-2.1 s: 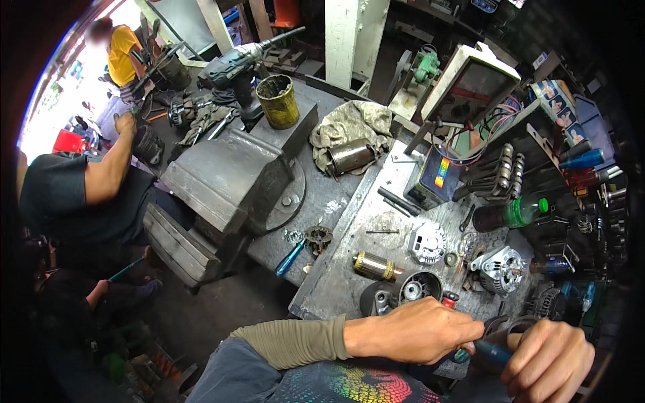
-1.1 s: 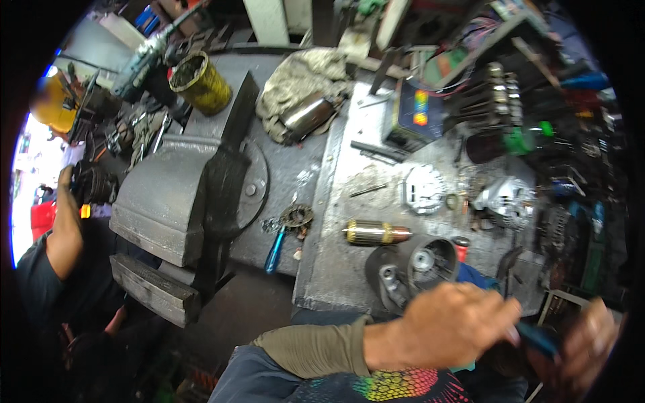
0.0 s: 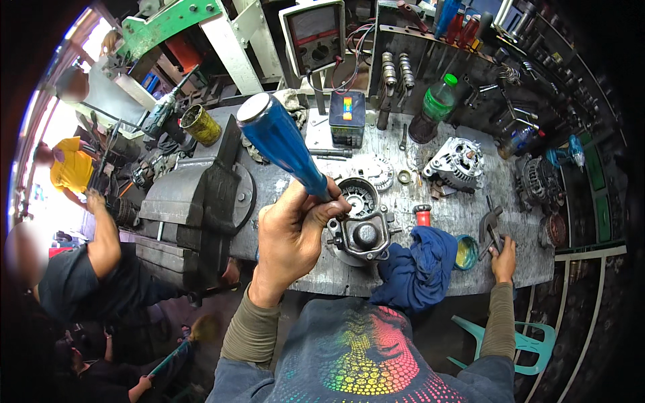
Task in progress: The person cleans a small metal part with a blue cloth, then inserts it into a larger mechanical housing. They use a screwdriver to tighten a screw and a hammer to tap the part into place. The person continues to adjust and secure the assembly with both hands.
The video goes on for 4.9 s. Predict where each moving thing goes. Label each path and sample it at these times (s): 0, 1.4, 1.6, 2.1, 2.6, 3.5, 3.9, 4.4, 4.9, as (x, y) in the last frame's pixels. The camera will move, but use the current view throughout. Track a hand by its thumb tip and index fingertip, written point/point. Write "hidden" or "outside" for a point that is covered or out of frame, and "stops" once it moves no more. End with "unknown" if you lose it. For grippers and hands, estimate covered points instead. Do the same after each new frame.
large blue-handled screwdriver with metal cap: (288, 151) (369, 166) (343, 163) (304, 192) (347, 194) (359, 211) (368, 210) (374, 203) (327, 197)
claw hammer with blue grip: (495, 238) (559, 108) (555, 174) (489, 235) hidden hidden hidden hidden hidden
left hand: (335, 202)/(334, 192) (335, 204)/(350, 189) (330, 201)/(345, 195) (325, 209)/(335, 206) (346, 218)/(355, 189) (384, 230)/(377, 221) (391, 235)/(374, 226) (400, 239)/(377, 217) (372, 224)/(363, 198)
right hand: (495, 247)/(502, 239) (583, 206)/(572, 184) (538, 207)/(545, 196) (498, 231)/(503, 230) (263, 178)/(286, 166) (395, 318)/(413, 195) (320, 255)/(403, 192) (304, 236)/(403, 199) (352, 162)/(338, 172)

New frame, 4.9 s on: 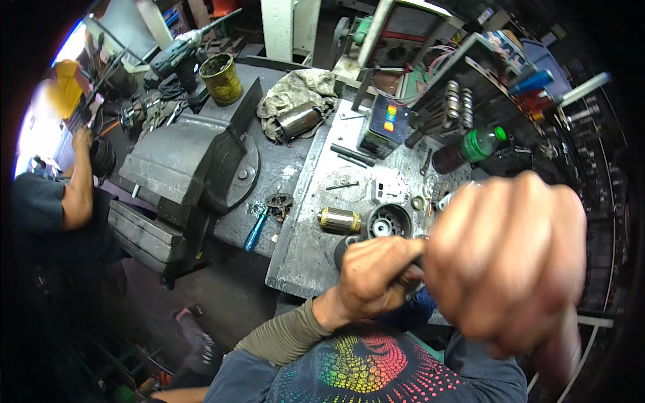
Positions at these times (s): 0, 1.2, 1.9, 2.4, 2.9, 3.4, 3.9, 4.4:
large blue-handled screwdriver with metal cap: (421, 254) (403, 180) (441, 203) (439, 202) (430, 204) (400, 195) (423, 209) (432, 253)
claw hammer with blue grip: hidden (568, 261) hidden hidden hidden (454, 257) (441, 271) (441, 271)
left hand: (421, 271)/(424, 244) (400, 221)/(394, 221) (405, 231)/(408, 224) (409, 230)/(405, 227) (400, 224)/(406, 221) (403, 229)/(396, 226) (406, 235)/(400, 229) (420, 258)/(422, 239)
right hand: (560, 318)/(528, 301) (554, 267)/(560, 250) (614, 270)/(626, 199) unknown

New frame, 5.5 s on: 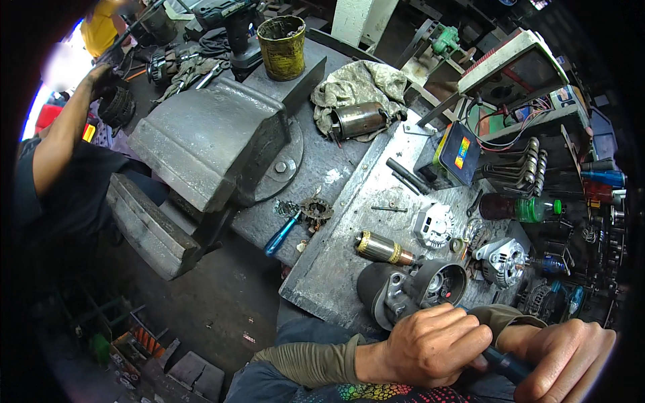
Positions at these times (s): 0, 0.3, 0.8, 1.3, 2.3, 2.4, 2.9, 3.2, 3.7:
large blue-handled screwdriver with metal cap: (504, 364) (506, 364) (517, 372) (471, 311) (488, 357) (489, 361) (495, 364) (489, 358) (470, 354)
claw hammer with blue grip: hidden hidden hidden (455, 304) hidden hidden hidden hidden (475, 303)
left hand: (478, 357)/(473, 339) (480, 358)/(474, 341) (460, 332)/(486, 321) (444, 358)/(458, 349) (446, 364)/(459, 360) (447, 365)/(460, 364) (451, 364)/(464, 363) (446, 362)/(464, 360) (448, 368)/(456, 363)

